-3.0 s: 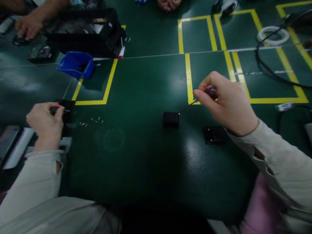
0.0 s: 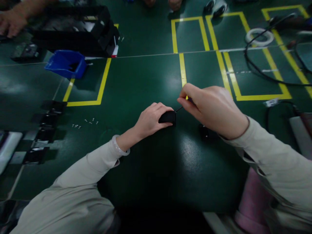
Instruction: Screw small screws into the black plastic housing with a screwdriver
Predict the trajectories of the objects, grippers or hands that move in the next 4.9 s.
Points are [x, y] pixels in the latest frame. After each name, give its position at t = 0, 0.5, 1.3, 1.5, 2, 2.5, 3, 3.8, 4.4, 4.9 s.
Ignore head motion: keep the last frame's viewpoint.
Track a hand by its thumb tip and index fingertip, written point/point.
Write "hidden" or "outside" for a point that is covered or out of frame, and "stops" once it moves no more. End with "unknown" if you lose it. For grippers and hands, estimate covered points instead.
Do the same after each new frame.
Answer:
small screwdriver with purple handle: [184, 104] [185, 106] [193, 105] [195, 106] [194, 107] [183, 106] stops
right hand: [181, 100]/[183, 98] [181, 102]/[182, 98] [190, 101]/[191, 100] [194, 101]/[195, 100] [191, 104]/[192, 103] [179, 103]/[179, 99] [182, 102]/[180, 97] [184, 99]/[181, 95] [182, 100]/[181, 99] [183, 100]/[180, 98]

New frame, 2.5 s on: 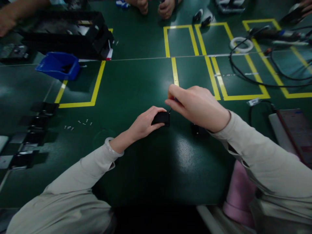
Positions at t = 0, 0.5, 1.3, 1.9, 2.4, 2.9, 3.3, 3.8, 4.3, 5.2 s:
small screwdriver with purple handle: [174, 104] [175, 104] [175, 103] [176, 103] [175, 103] [177, 103] [180, 104] [190, 106] [192, 104] [189, 105]
left hand: [164, 124]/[166, 112] [164, 124]/[166, 113] [164, 124]/[166, 112] [163, 124]/[166, 112] [163, 124]/[166, 112] [164, 124]/[166, 112] [165, 123]/[166, 112] [164, 123]/[170, 115] [170, 120]/[170, 111] [170, 121]/[168, 111]
right hand: [170, 101]/[170, 97] [172, 100]/[171, 96] [174, 98]/[172, 94] [172, 99]/[172, 98] [174, 98]/[171, 97] [173, 98]/[173, 97] [176, 99]/[178, 99] [191, 99]/[195, 102] [194, 98]/[198, 101] [191, 101]/[195, 103]

